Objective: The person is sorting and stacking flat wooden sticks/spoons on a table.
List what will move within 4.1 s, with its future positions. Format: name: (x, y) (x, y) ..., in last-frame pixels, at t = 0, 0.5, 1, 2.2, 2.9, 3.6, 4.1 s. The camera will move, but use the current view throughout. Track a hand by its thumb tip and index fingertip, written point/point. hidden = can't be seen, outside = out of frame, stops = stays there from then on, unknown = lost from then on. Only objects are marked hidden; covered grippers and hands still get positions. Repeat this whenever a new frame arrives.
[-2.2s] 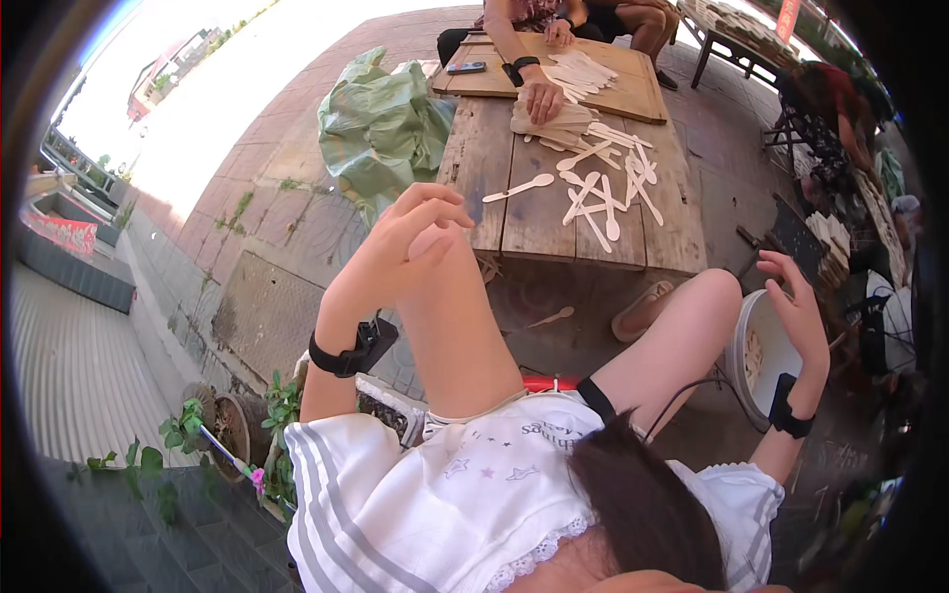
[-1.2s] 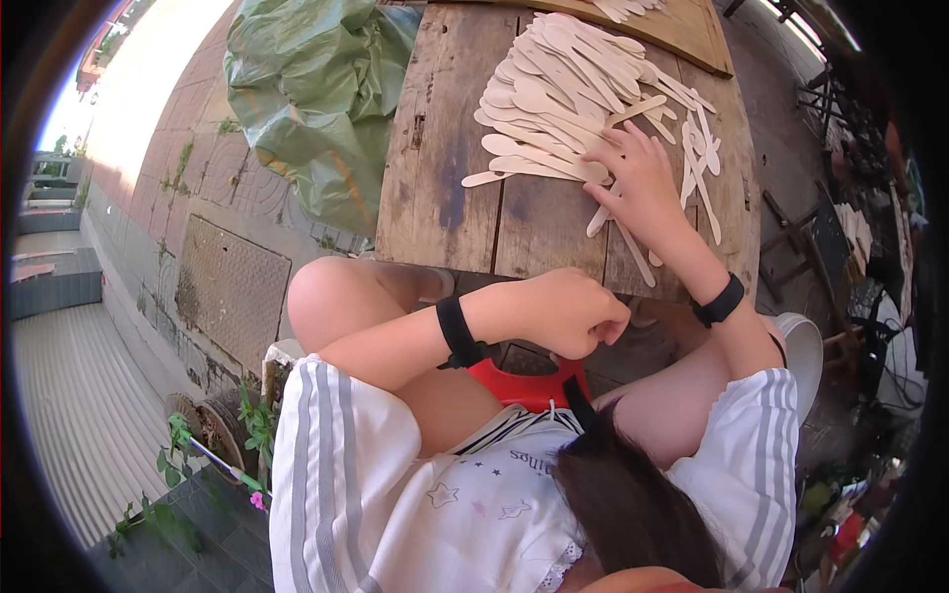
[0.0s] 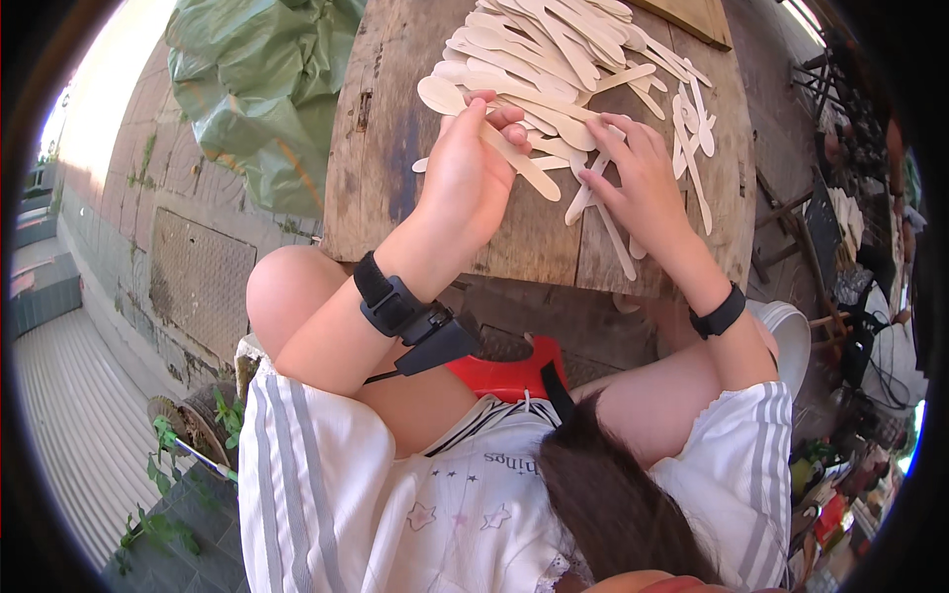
bunch of flat wooden spoons: (489, 136) (516, 87) (568, 139) (484, 106) (500, 114) (543, 153) (527, 143)
flat wooden spoon: (549, 101) (560, 132) hidden hidden hidden hidden hidden
flat wooden spoon: hidden hidden hidden (609, 83) (500, 114) hidden hidden
left hand: (477, 101)/(492, 99) (555, 147)/(527, 92) (585, 152)/(590, 153) (479, 43)/(507, 36) (510, 71)/(522, 103) (589, 178)/(558, 179) (550, 108)/(557, 113)
right hand: (592, 168)/(597, 133) (600, 144)/(605, 131) (661, 124)/(644, 103) (622, 132)/(596, 139) (577, 178)/(578, 155) (617, 152)/(618, 136) (576, 154)/(584, 125)

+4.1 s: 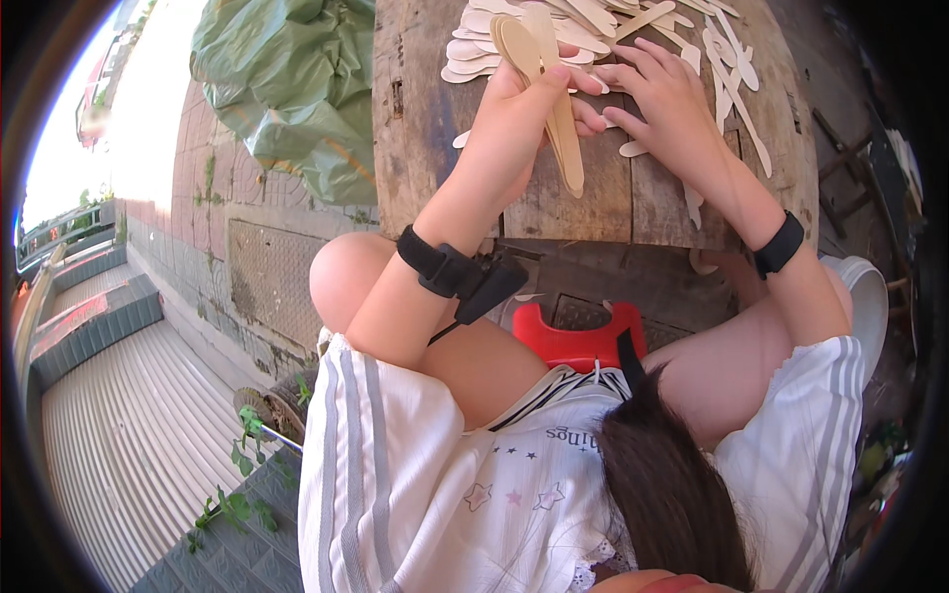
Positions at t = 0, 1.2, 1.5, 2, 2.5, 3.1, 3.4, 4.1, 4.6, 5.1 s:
bunch of flat wooden spoons: (550, 98) (534, 92) (491, 110) (466, 103) (550, 102) (521, 103) (497, 44) (575, 116) (417, 78) (395, 77)
flat wooden spoon: hidden (573, 163) (562, 153) (562, 116) (610, 102) hidden hidden hidden hidden hidden
left hand: (562, 58)/(574, 63) (487, 29)/(536, 7) (464, 47)/(482, 58) (456, 28)/(466, 44) (584, 59)/(601, 90) (525, 45)/(540, 47) (523, 30)/(534, 32) (612, 91)/(624, 103) (379, 14)/(397, 7) (342, 31)/(360, 35)
right hand: (615, 105)/(615, 73) (615, 115)/(610, 156) (585, 180)/(606, 169) (633, 153)/(641, 152) (617, 160)/(624, 171) (639, 110)/(648, 94) (638, 111)/(648, 104) (644, 69)/(672, 46) (622, 130)/(624, 120) (599, 127)/(575, 93)

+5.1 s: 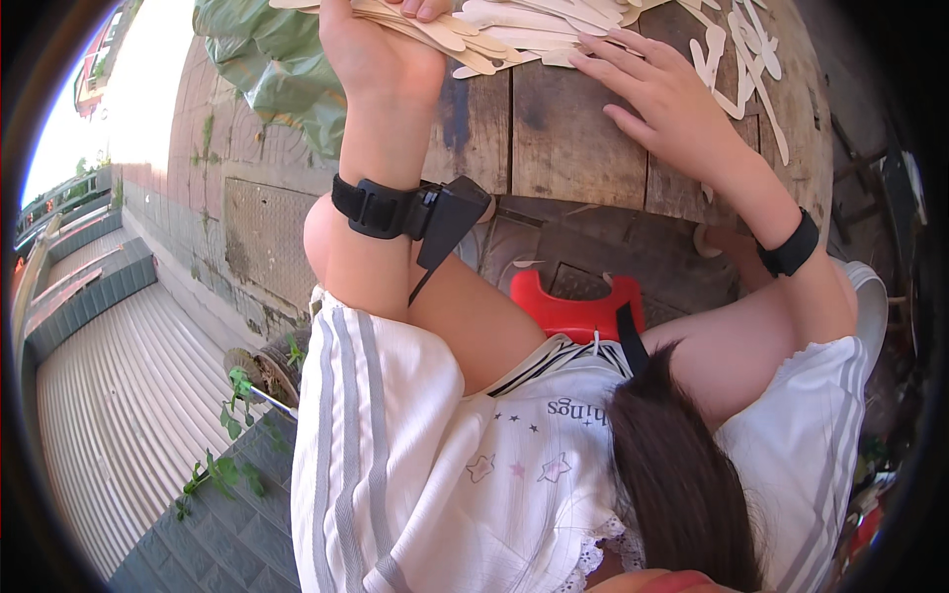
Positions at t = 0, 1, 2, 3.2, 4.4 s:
bunch of flat wooden spoons: (408, 24) (388, 35) (540, 58) (502, 39) (462, 14)
left hand: outside outside/(346, 14) outside/(590, 9) outside outside
right hand: (617, 92)/(595, 55) (593, 93)/(594, 74) (594, 42)/(601, 44) (678, 74)/(659, 85) (569, 41)/(567, 69)

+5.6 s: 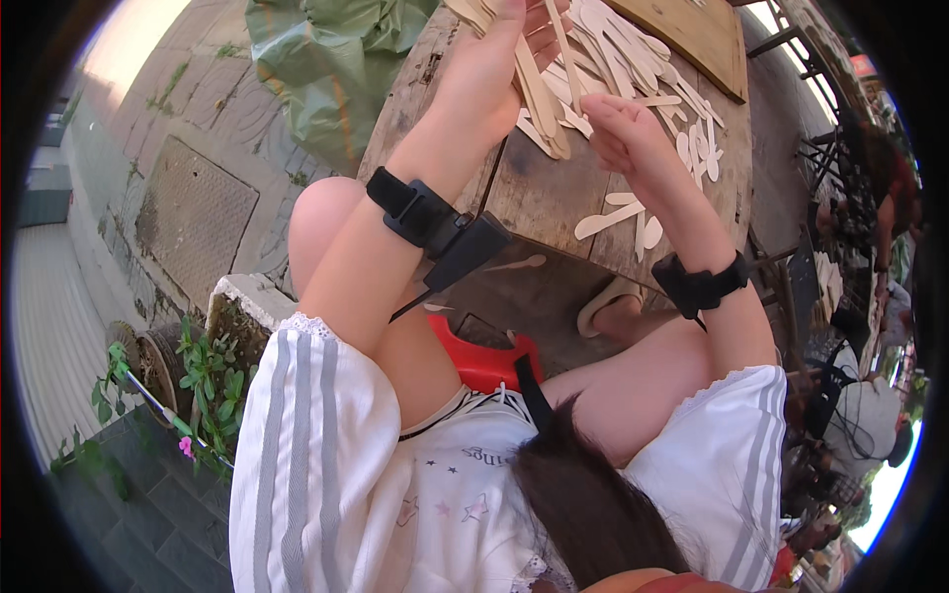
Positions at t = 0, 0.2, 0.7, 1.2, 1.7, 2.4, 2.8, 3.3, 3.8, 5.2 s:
bunch of flat wooden spoons: (522, 62) (529, 78) (514, 74) (539, 75) (538, 85) (527, 81) (541, 97) (542, 96) (537, 91) (515, 102)
flat wooden spoon: hidden hidden hidden hidden hidden (592, 74) (571, 74) (556, 93) (552, 91) hidden
left hand: outside (518, 10)/(539, 13) (482, 14)/(499, 21) (510, 4)/(540, 4) (494, 15)/(516, 16) (491, 27)/(512, 23) (535, 39)/(562, 41) (522, 43)/(535, 43) (528, 36)/(540, 44) (524, 44)/(523, 71)
right hand: (587, 101)/(574, 117) (572, 110)/(567, 126) (552, 144)/(572, 146) (588, 96)/(578, 108) (585, 118)/(595, 122) (607, 92)/(599, 92) (588, 104)/(587, 114) (582, 103)/(579, 99) (634, 83)/(629, 68) (599, 129)/(604, 119)

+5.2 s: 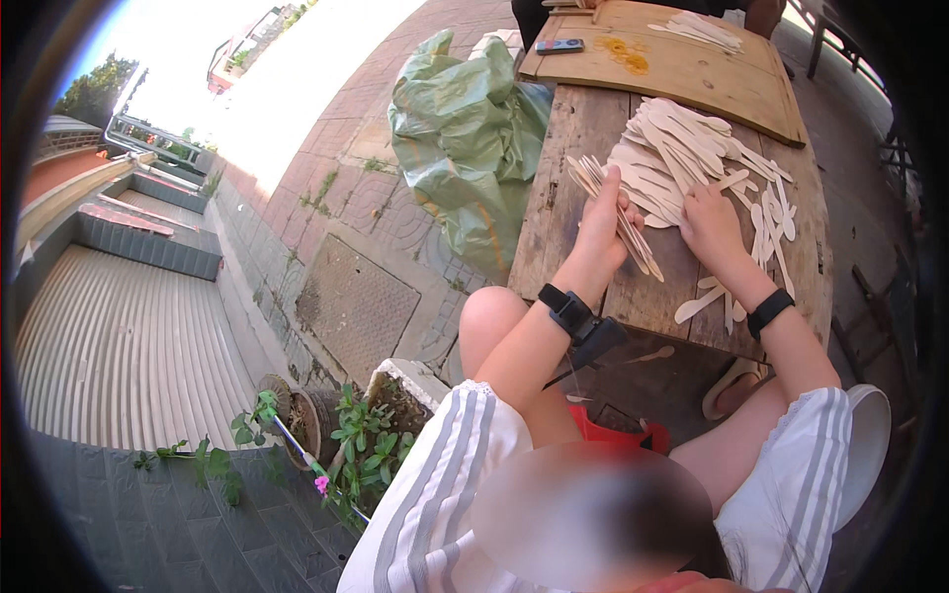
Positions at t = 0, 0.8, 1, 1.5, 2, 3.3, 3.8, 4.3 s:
bunch of flat wooden spoons: (617, 216) (590, 204) (601, 209) (602, 201) (655, 242) (624, 190) (587, 189) (608, 188)
flat wooden spoon: hidden hidden hidden (694, 222) (662, 244) hidden hidden hidden
left hand: (613, 166)/(618, 189) (578, 161)/(582, 178) (592, 166)/(592, 183) (603, 164)/(613, 170) (676, 207)/(679, 210) (625, 156)/(636, 145) (553, 137)/(576, 137) (595, 147)/(612, 141)
right hand: (691, 222)/(693, 212) (673, 218)/(667, 197) (674, 227)/(673, 214) (709, 189)/(706, 188) (695, 194)/(690, 184) (658, 205)/(649, 212) (683, 216)/(687, 211) (667, 186)/(658, 195)

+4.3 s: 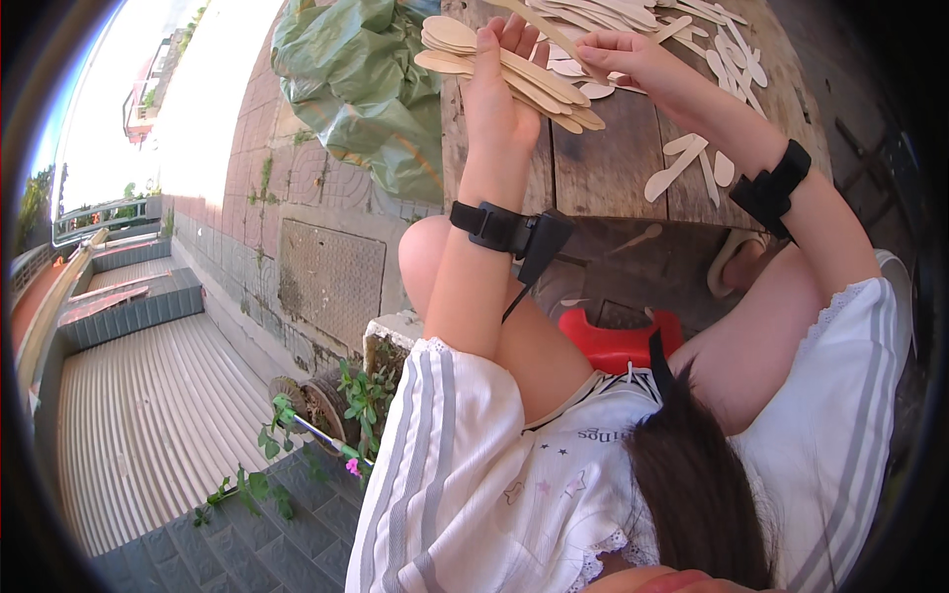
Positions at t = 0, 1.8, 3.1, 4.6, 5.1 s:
bunch of flat wooden spoons: (512, 73) (526, 76) (487, 69) (504, 83) (501, 80)
flat wooden spoon: hidden hidden (600, 84) (602, 95) (604, 109)
left hand: (477, 34)/(498, 21) (490, 34)/(514, 31) (425, 37)/(461, 36) (435, 40)/(470, 48) (442, 39)/(465, 42)
right hand: (582, 49)/(577, 63) (597, 40)/(604, 56) (635, 75)/(636, 68) (634, 86)/(622, 80) (626, 127)/(633, 109)

